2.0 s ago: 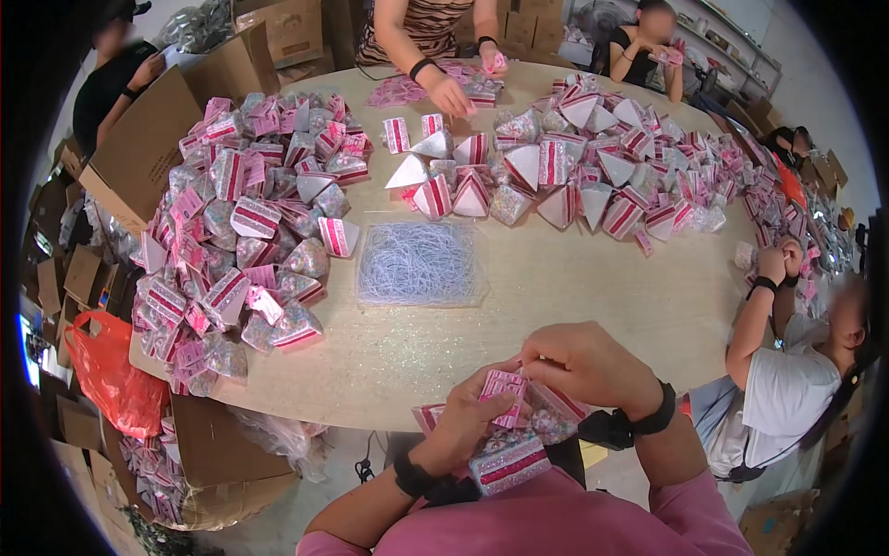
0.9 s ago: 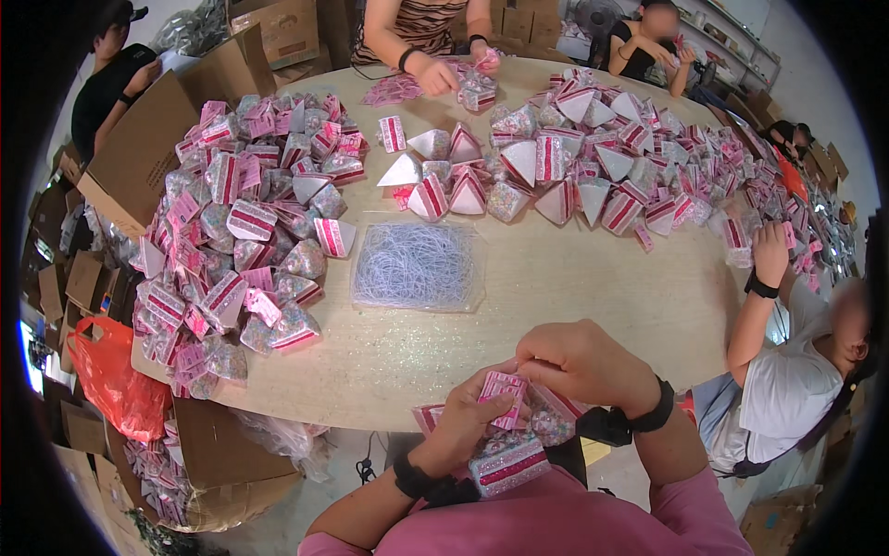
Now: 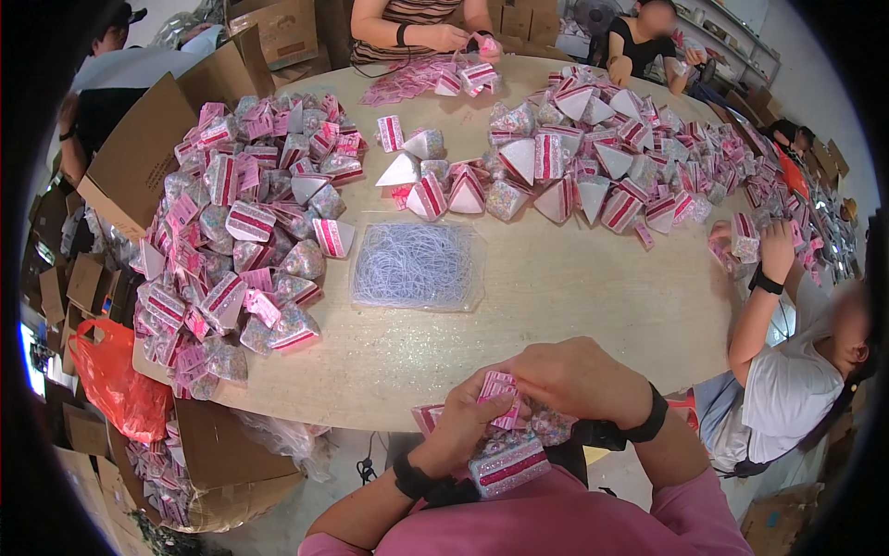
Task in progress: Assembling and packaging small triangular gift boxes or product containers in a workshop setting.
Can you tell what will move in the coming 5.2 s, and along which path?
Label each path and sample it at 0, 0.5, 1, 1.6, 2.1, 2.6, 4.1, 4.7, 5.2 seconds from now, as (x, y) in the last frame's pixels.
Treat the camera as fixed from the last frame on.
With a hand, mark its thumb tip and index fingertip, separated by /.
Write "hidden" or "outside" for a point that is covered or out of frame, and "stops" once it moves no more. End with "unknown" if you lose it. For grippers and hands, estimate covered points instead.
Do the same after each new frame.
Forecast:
bunch of triangular gift boxes with pink tags and string: (507, 428) (508, 429) (506, 434) (499, 428) (490, 442) (499, 442) (504, 435) stops
left hand: (510, 395)/(514, 368) (511, 395)/(507, 359) (514, 398)/(517, 362) (479, 451)/(490, 437) (485, 481)/(496, 473) (465, 470)/(476, 458) (465, 448)/(475, 438) (475, 449)/(470, 435) (471, 443)/(475, 430)
right hand: (523, 389)/(521, 378) (525, 388)/(527, 375) (519, 395)/(525, 390) (537, 382)/(530, 368) (490, 449)/(455, 442) (510, 413)/(510, 427) (543, 405)/(533, 403) (535, 410)/(537, 405) (544, 407)/(544, 410)

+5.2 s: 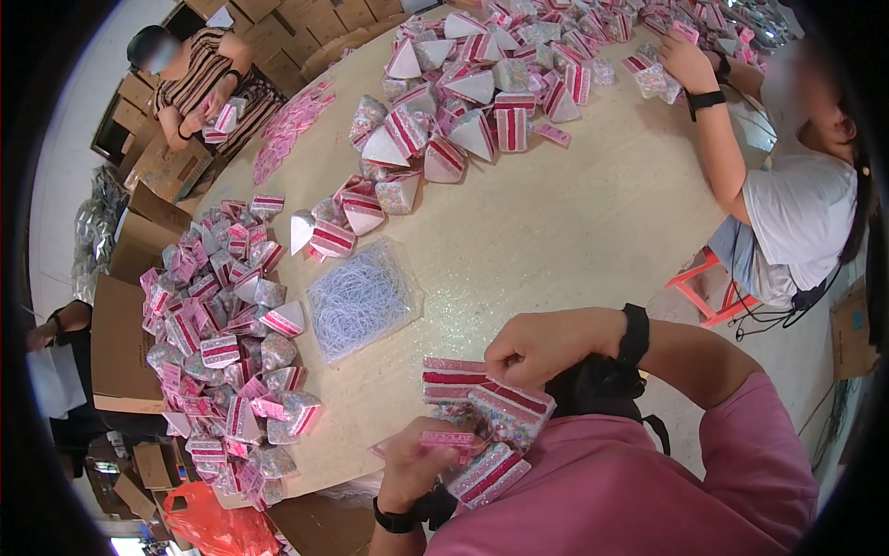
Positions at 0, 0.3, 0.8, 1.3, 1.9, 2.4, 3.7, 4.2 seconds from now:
bunch of triangular gift boxes with pink tags and string: (483, 425) (486, 416) (491, 345) (489, 322) (479, 292) (479, 288) (488, 286) (483, 279)
left hand: (455, 449)/(455, 434) (457, 438)/(457, 422) (472, 340)/(475, 322) (476, 300)/(466, 273) (482, 291)/(454, 240) (512, 277)/(507, 250) (502, 263)/(508, 279) (509, 266)/(512, 278)
right hand: (513, 382)/(517, 384) (514, 361)/(514, 367) (540, 299)/(540, 307) (530, 289)/(529, 296) (511, 260)/(514, 267) (523, 271)/(525, 276) (538, 263)/(531, 245) (531, 277)/(532, 239)

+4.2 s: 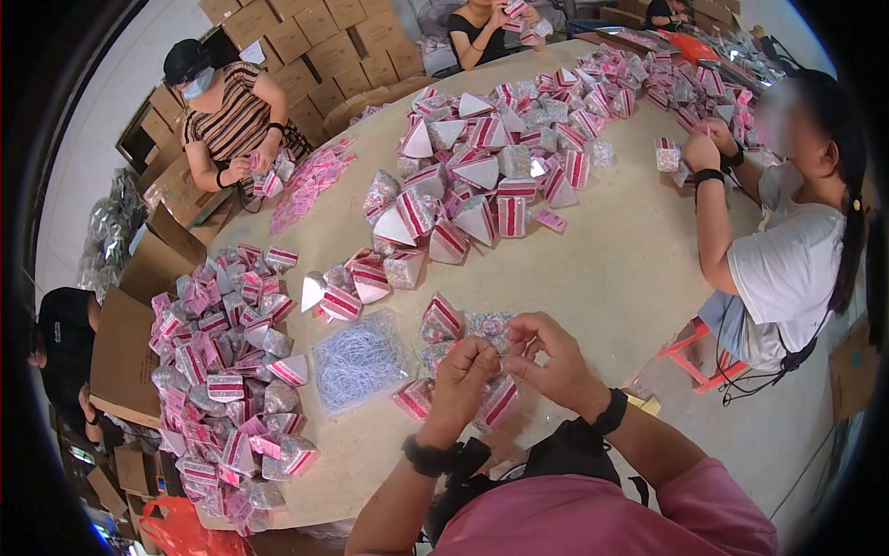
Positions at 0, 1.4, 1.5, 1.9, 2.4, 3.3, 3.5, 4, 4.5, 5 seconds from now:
bunch of triangular gift boxes with pink tags and string: (469, 361) (462, 361) (463, 360) (451, 362) (461, 370) (465, 382) (468, 383) (464, 396) (472, 403) (458, 397)
left hand: (493, 351)/(495, 361) (501, 362)/(499, 366) (501, 362)/(502, 367) (474, 385)/(499, 390) (465, 392)/(470, 381) (437, 360)/(438, 366) (438, 363)/(440, 372) (427, 362)/(427, 370) (434, 352)/(437, 360) (424, 348)/(433, 353)
right hand: (511, 362)/(514, 329) (510, 361)/(509, 350) (510, 360)/(511, 353) (505, 359)/(504, 349) (489, 464)/(489, 457) (458, 372)/(458, 365) (454, 369)/(455, 363) (443, 364)/(444, 362) (449, 365)/(452, 362) (432, 334)/(432, 337)

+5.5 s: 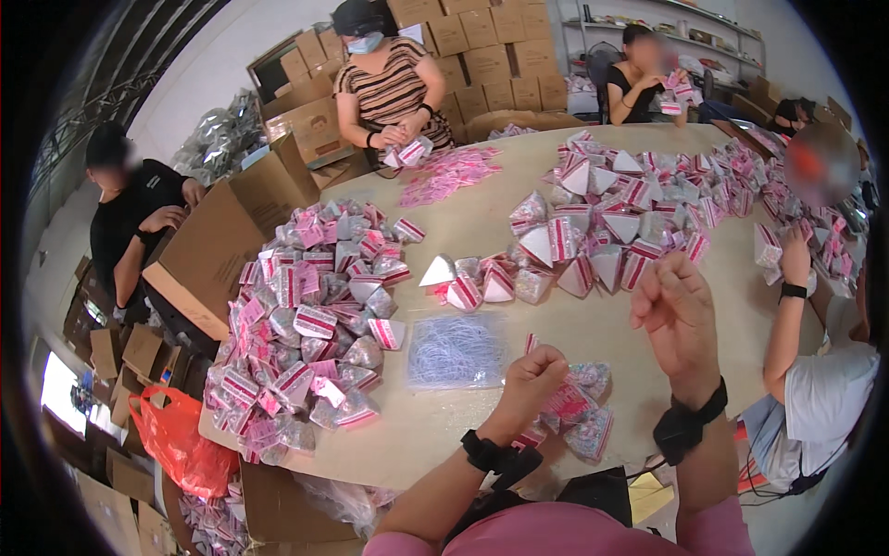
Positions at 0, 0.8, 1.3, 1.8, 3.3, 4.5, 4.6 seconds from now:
bunch of triangular gift boxes with pink tags and string: (567, 403) (479, 303) (349, 270) (371, 256) (380, 268) stops
triangular gift box with white base and pink tag: (438, 272) (438, 272) (438, 272) (438, 272) (508, 270) (511, 389) (510, 392)
left hand: (565, 362)/(565, 371) (416, 197)/(422, 194) (340, 252)/(337, 258) (367, 263)/(365, 262) (499, 277)/(507, 257) (506, 402)/(499, 360) (505, 406)/(498, 364)
right hand: (670, 270)/(664, 277) (661, 336)/(655, 343) (623, 371)/(623, 374) (611, 383)/(609, 388) (601, 389)/(598, 395) (559, 387)/(536, 375) (556, 391)/(534, 379)

